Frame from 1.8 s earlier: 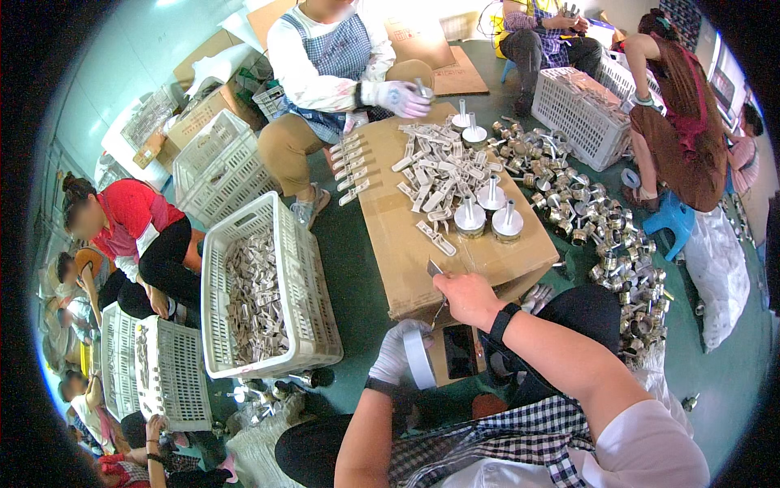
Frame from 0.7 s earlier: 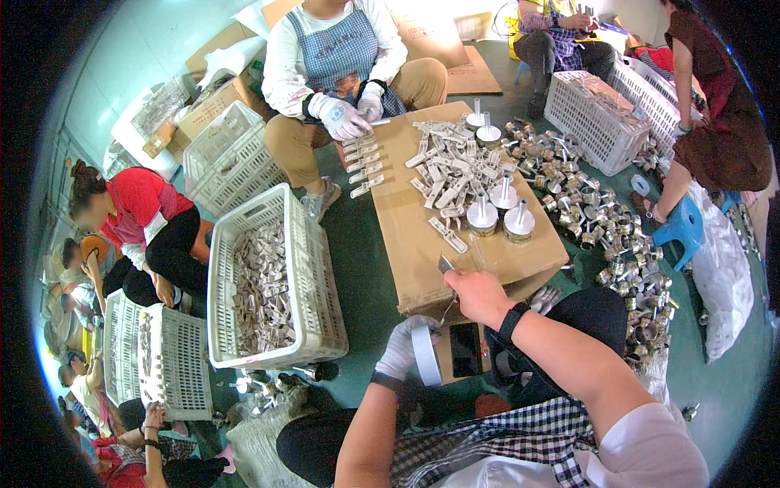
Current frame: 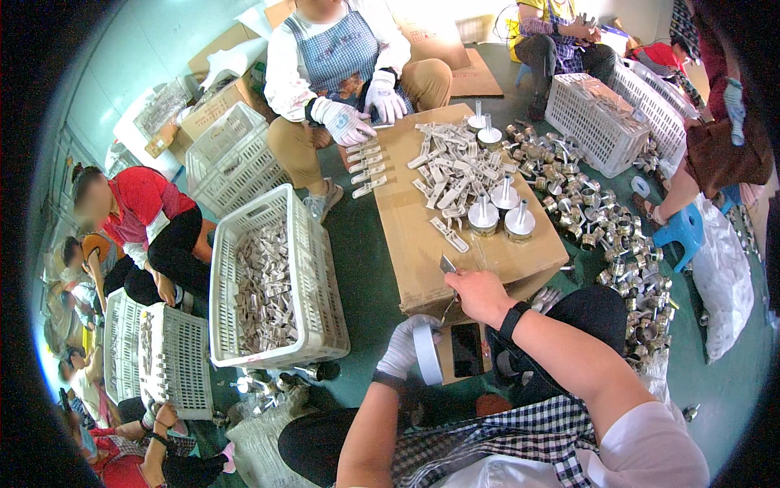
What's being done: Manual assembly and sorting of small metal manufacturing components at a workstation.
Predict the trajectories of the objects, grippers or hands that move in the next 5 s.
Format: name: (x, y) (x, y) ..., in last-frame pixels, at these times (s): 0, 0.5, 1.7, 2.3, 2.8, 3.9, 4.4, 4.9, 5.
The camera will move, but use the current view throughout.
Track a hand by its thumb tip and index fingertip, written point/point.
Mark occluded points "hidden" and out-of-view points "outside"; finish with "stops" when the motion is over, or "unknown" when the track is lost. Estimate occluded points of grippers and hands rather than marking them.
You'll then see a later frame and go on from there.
serrated metal tape cutter: (452, 287) (453, 287) (460, 286) (451, 357) (449, 360) stops
left hand: (439, 343)/(436, 330) (439, 343)/(436, 330) (424, 322)/(431, 320) stops
right hand: (466, 295)/(459, 288) (464, 296)/(459, 288) (466, 299)/(457, 289) (436, 382)/(446, 356) (433, 382)/(440, 362) (431, 384)/(439, 368) stops

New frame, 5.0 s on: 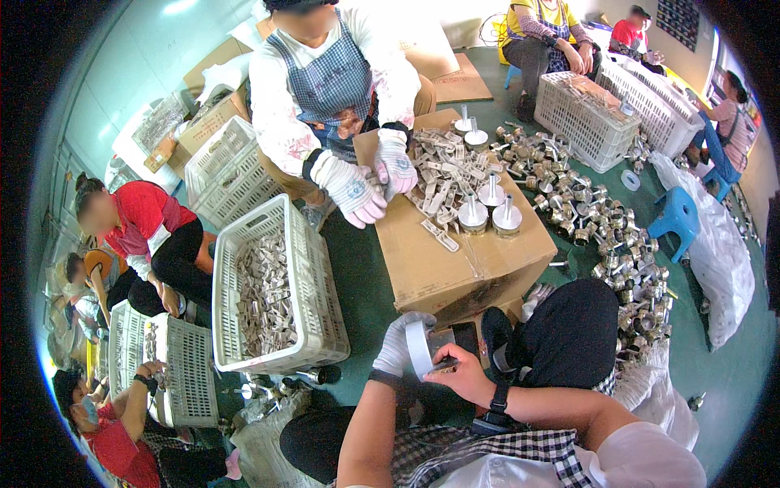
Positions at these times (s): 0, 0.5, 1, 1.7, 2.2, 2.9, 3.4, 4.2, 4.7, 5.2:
right hand: (428, 380)/(437, 365) (429, 381)/(437, 365) (427, 389)/(436, 374) (429, 393)/(437, 379) stops

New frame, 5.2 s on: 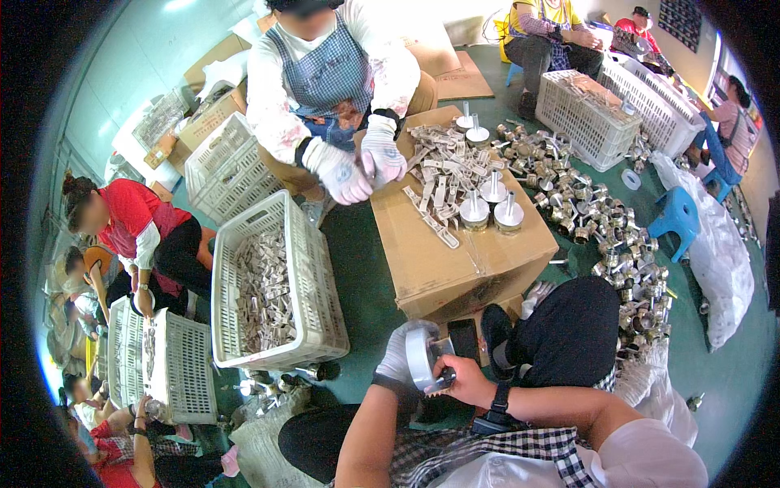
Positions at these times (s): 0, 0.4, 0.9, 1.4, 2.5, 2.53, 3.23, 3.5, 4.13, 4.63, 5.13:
roll of clear tape: (422, 357) (421, 359) (413, 344) (420, 353) (433, 354) (435, 353) (457, 344) (467, 364) (441, 344) (389, 262) (380, 253)
serrated metal tape cutter: (442, 370) (441, 371) (439, 363) (445, 367) (471, 339) (473, 339) (436, 288) (437, 307) (440, 362) (383, 367) hidden
left hand: (419, 328)/(429, 330) (419, 329)/(430, 332) (410, 315)/(422, 316) (415, 322)/(428, 323) (433, 328)/(440, 323) (436, 329)/(441, 322) (457, 326)/(460, 317) (466, 348)/(468, 341) (449, 320)/(460, 312) (381, 233)/(394, 233) (404, 231)/(406, 228)
right hand: (431, 392)/(438, 379) (430, 394)/(438, 379) (429, 385)/(438, 369) (431, 390)/(440, 375) (458, 362)/(467, 345) (463, 354)/(471, 337) (428, 260)/(425, 292) (426, 287)/(429, 313) (462, 406)/(437, 378) (387, 420)/(371, 391) (311, 355)/(318, 333)

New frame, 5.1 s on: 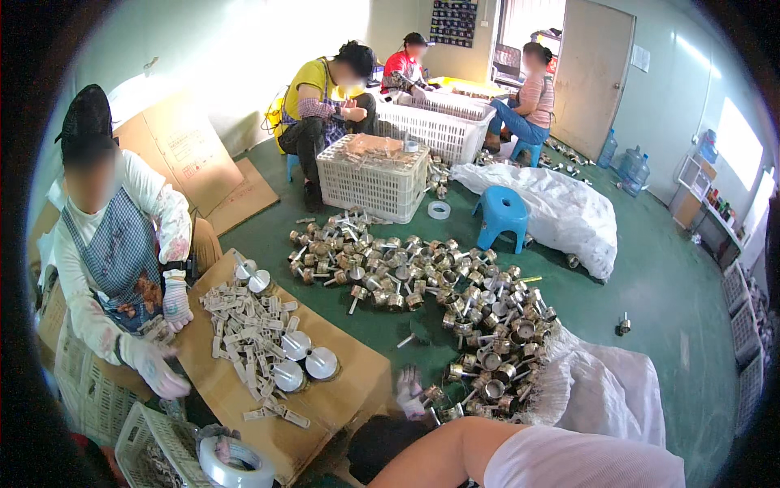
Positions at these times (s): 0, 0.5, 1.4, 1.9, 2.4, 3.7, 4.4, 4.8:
roll of clear tape: (235, 464) (228, 467) (232, 460) (235, 458) hidden (234, 423) (236, 431) (233, 454)
serrated metal tape cutter: hidden hidden outside outside outside (253, 430) (254, 438) (256, 468)
right hand: outside outside outside outside outside (261, 462)/(247, 437) (259, 472)/(248, 444) outside/(256, 478)

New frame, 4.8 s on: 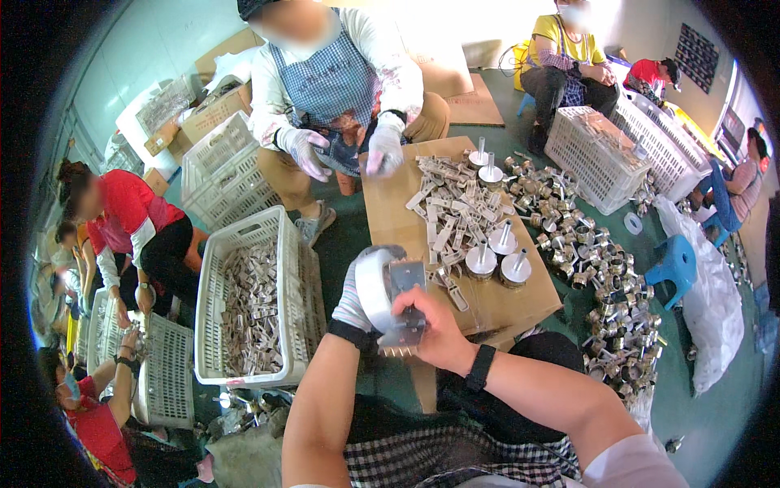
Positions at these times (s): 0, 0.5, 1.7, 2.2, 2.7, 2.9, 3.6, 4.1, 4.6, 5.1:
roll of clear tape: (379, 290) (401, 393) (421, 392) (420, 385) (419, 393) (420, 393) (420, 391) (423, 394) (414, 404) (397, 401)
serrated metal tape cutter: (406, 312) (423, 444) (438, 413) (438, 388) (428, 414) (432, 418) (431, 411) (462, 344) (459, 333) (449, 344)
left hand: (401, 278)/(405, 262) (414, 376)/(409, 362) (416, 363)/(428, 364) (424, 374)/(423, 355) (421, 356)/(436, 355) (425, 364)/(439, 361) (416, 362)/(429, 365) (437, 386)/(437, 373) (416, 388)/(420, 376) (385, 381)/(398, 387)
right hand: (389, 347)/(398, 321) (423, 465)/(414, 452) (429, 438)/(426, 425) (425, 419)/(428, 400) (427, 435)/(418, 420) (431, 441)/(422, 426) (439, 424)/(424, 413) (482, 342)/(463, 332) (469, 339)/(459, 331) (456, 339)/(449, 329)

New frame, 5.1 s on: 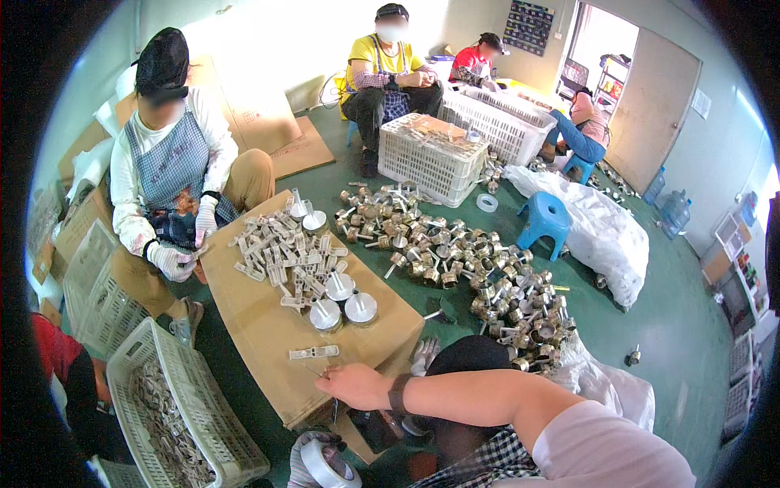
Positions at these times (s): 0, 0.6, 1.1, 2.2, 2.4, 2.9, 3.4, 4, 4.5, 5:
left hand: (305, 454)/(320, 454) (320, 445)/(328, 439) (329, 445)/(329, 437) (321, 439)/(329, 436) (321, 436)/(330, 432) (324, 440)/(331, 437) (323, 441)/(329, 436) (330, 446)/(333, 438) (326, 441)/(331, 439) (311, 442)/(323, 440)

